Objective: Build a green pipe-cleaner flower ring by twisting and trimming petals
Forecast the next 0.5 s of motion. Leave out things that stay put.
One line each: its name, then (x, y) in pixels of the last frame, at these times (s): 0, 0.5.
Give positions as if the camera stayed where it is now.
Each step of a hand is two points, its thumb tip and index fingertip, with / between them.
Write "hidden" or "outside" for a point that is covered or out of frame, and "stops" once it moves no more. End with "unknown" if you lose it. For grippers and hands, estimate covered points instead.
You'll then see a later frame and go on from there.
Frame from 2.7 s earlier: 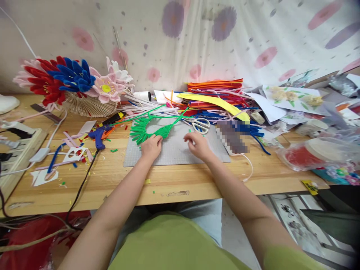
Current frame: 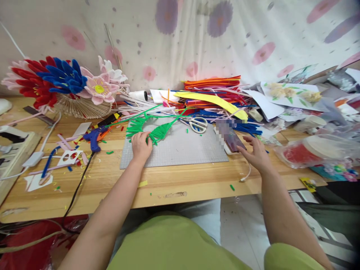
right hand: (237, 147)/(240, 138) (244, 144)/(240, 135)

